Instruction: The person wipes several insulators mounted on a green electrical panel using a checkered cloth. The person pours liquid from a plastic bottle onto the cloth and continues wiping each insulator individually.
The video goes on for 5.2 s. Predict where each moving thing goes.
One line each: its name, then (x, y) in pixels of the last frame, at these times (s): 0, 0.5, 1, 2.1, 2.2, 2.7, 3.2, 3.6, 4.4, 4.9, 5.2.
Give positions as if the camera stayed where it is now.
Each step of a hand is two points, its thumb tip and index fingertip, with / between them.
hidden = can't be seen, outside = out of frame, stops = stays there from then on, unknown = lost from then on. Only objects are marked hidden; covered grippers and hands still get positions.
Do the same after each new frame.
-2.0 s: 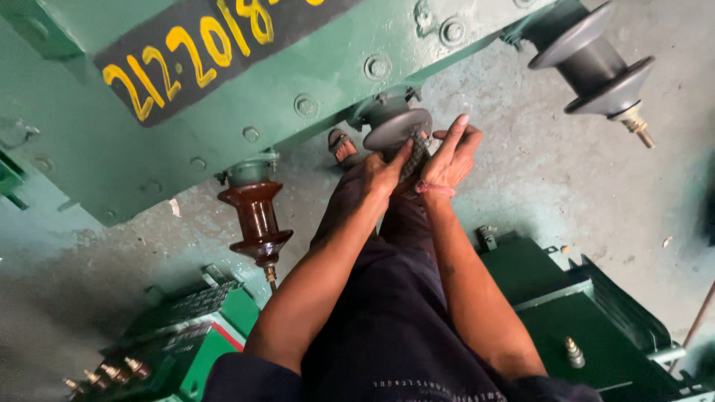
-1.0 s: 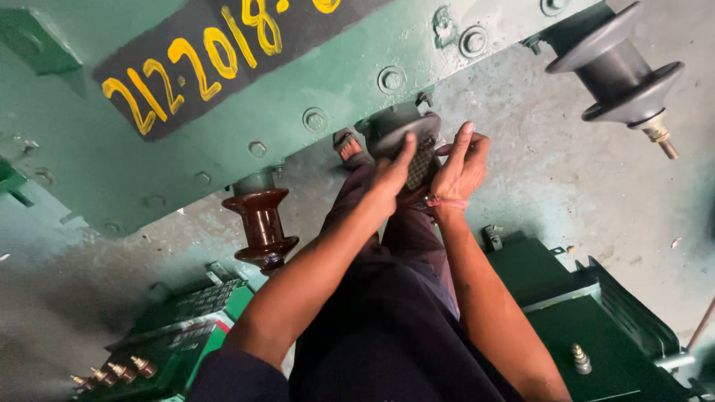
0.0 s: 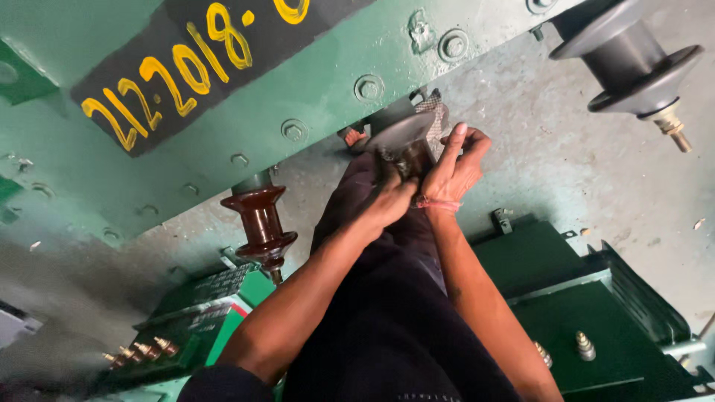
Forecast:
checkered cloth: (409, 151) (407, 149) (405, 162) (400, 171) (399, 171) (423, 169) (423, 170) (383, 141) (460, 137) (421, 143) (345, 170)
left hand: (412, 177)/(404, 156) (435, 158)/(412, 154) (416, 167)/(434, 152) (391, 153)/(424, 145) (409, 153)/(427, 143) (437, 183)/(453, 168) (444, 193)/(456, 179) (425, 168)/(444, 151) (433, 207)/(428, 194) (363, 169)/(339, 163) (366, 175)/(345, 171)
right hand: (463, 130)/(460, 136) (468, 121)/(467, 124) (467, 126)/(465, 132) (465, 127)/(472, 135) (464, 127)/(472, 135) (467, 120)/(478, 130) (475, 118)/(485, 127) (460, 102)/(468, 110) (463, 130)/(440, 133) (392, 171)/(384, 170) (408, 178)/(400, 173)

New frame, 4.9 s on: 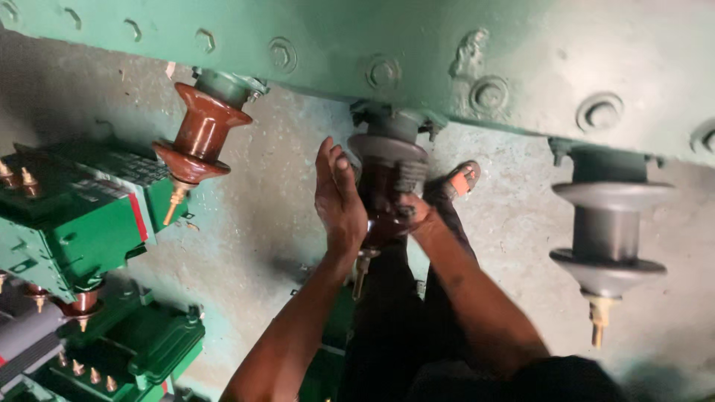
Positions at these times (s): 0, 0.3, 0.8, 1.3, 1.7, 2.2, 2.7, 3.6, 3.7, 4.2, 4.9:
checkered cloth: (409, 181) (330, 154) (400, 192) (423, 195) (388, 281) (457, 181) (388, 181) (386, 179) (388, 175) (377, 178) (373, 176)
left hand: (342, 161)/(327, 140) (341, 168)/(326, 151) (342, 169)/(333, 152) (356, 162)/(340, 145) (369, 160)/(356, 144) (379, 169)/(374, 155) (364, 215)/(364, 207) (398, 184)/(404, 177) (407, 184)/(419, 185) (453, 175)/(438, 167) (425, 167)/(455, 181)
right hand: (368, 185)/(362, 180) (377, 202)/(374, 193) (391, 213)/(381, 210) (405, 212)/(404, 209) (388, 284)/(385, 275) (465, 175)/(430, 171) (415, 202)/(439, 177) (489, 184)/(491, 173) (525, 168)/(501, 172) (502, 161)/(473, 187) (500, 171)/(504, 167)

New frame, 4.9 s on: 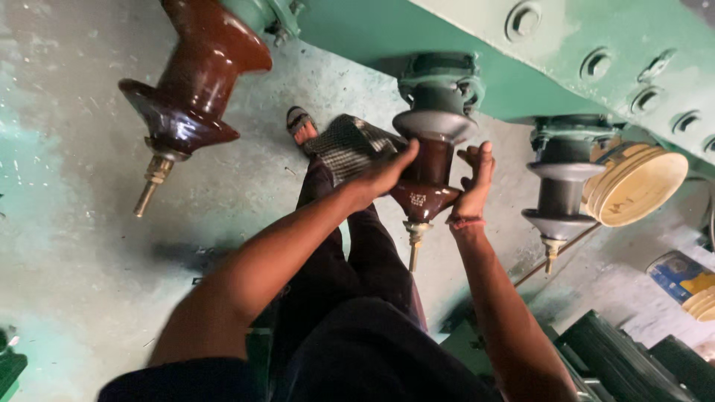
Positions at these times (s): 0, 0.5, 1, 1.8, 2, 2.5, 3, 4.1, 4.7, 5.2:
checkered cloth: (352, 147) (362, 115) (336, 127) (350, 149) (370, 105) (354, 98) (393, 135) (428, 153) (441, 149) (457, 142)
left hand: (422, 144)/(428, 158) (417, 120)/(429, 143) (417, 133)/(394, 133) (403, 122)/(356, 80) (396, 104)/(363, 86) (401, 108)/(373, 102) (391, 126)/(418, 133) (416, 154)/(417, 145) (374, 148)/(390, 137) (435, 173)/(450, 156)
right hand: (490, 153)/(472, 149) (472, 142)/(446, 135) (476, 205)/(485, 181) (522, 170)/(546, 164) (528, 175)/(551, 167) (537, 186)/(560, 184) (549, 193)/(571, 188) (545, 186)/(577, 178) (547, 186)/(579, 181) (548, 183)/(582, 163)

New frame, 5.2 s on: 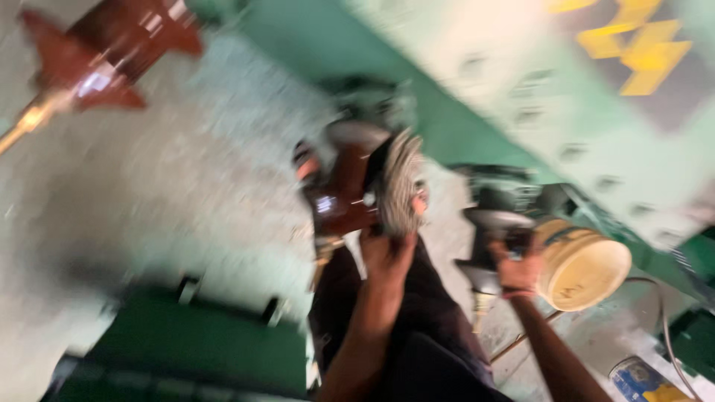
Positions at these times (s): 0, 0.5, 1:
checkered cloth: (399, 182) (417, 286) (484, 360)
left hand: (376, 210)/(391, 195) (425, 286)/(415, 259) (476, 364)/(467, 342)
right hand: (490, 243)/(521, 228) (477, 330)/(493, 275) (515, 353)/(511, 340)

